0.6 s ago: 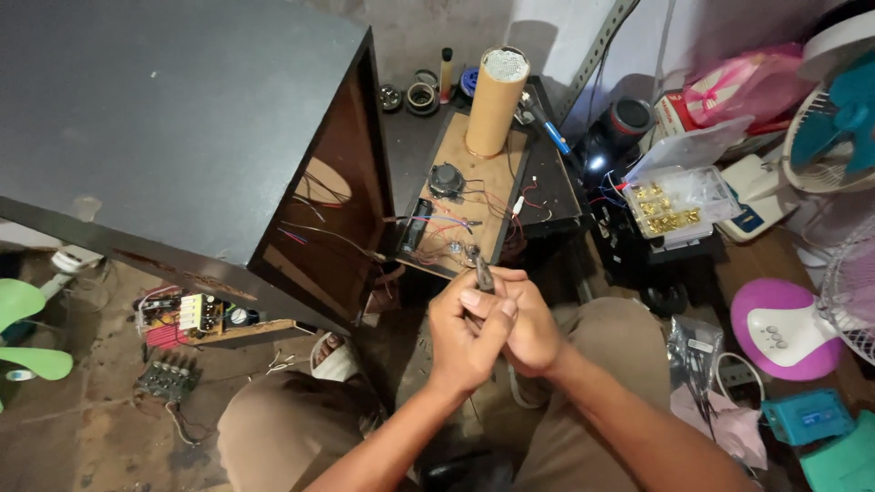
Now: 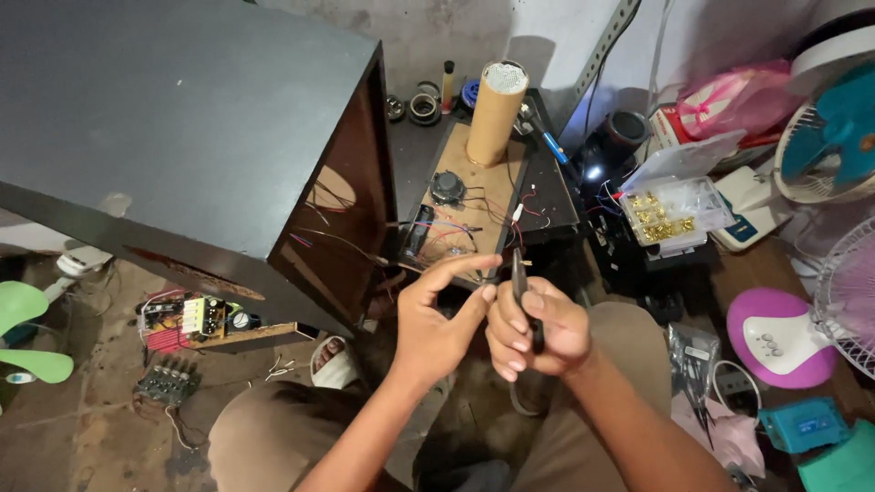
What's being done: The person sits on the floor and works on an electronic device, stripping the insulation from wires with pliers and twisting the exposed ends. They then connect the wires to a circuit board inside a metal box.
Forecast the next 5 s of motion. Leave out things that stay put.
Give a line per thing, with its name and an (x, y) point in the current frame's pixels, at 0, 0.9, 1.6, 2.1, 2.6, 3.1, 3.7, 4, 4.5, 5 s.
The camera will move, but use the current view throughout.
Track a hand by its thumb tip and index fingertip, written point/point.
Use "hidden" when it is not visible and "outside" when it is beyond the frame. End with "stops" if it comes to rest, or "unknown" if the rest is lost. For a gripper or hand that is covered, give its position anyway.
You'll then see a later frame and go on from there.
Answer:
dark-handled pliers: (525, 303) (524, 310) (499, 340) (566, 205) (563, 194) (570, 204) (578, 215) stops
thin speaker wire with gold terminal: (462, 277) (428, 276) (418, 272) (420, 271) (419, 269) (435, 269) (453, 271) (453, 272) (464, 282) (479, 294)
left hand: (492, 288)/(495, 259) (442, 254)/(459, 248) (422, 254)/(436, 243) (430, 257)/(431, 243) (433, 260)/(431, 239) (444, 261)/(455, 256) (467, 273)/(473, 267) (465, 277)/(472, 272) (477, 288)/(486, 284) (498, 305)/(498, 299)
right hand: (529, 295)/(523, 330) (516, 299)/(515, 327) (490, 342)/(486, 366) (558, 211)/(574, 199) (543, 216)/(567, 198) (520, 205)/(522, 198) (481, 263)/(471, 263) (483, 264)/(473, 273) (486, 273)/(484, 282) (495, 288)/(505, 288)

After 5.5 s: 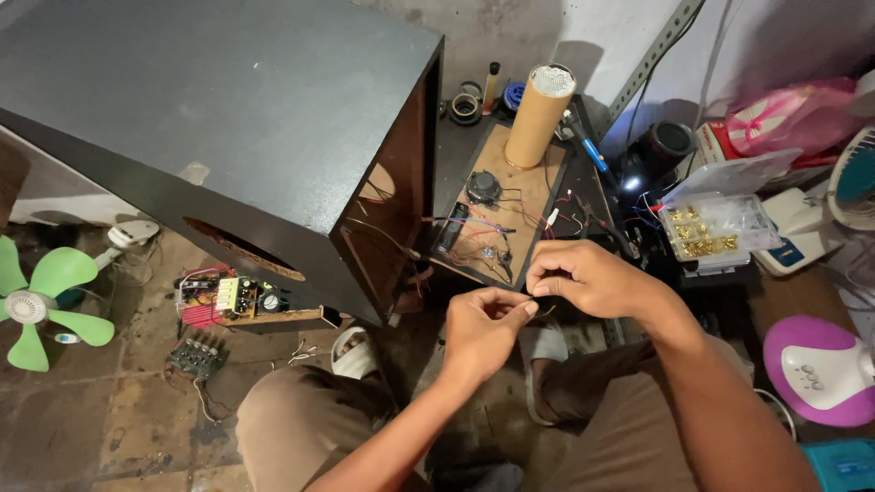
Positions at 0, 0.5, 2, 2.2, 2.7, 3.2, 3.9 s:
thin speaker wire with gold terminal: (514, 294) (503, 284) (468, 248) (461, 245) (468, 247) stops
clear plastic box of gold terminals: (716, 228) (716, 228) (716, 228) (716, 228) (716, 228) (732, 224) (606, 235)
left hand: (530, 311)/(529, 302) (518, 291)/(516, 285) (471, 251)/(472, 252) (465, 250)/(462, 249) (472, 246)/(455, 243) (485, 266)/(502, 252) (485, 240)/(513, 239)
right hand: (531, 288)/(542, 293) (539, 271)/(532, 272) (632, 165)/(627, 169) (741, 173)/(733, 180) (782, 232)/(771, 232) (790, 239)/(783, 241) (690, 251)/(671, 235)

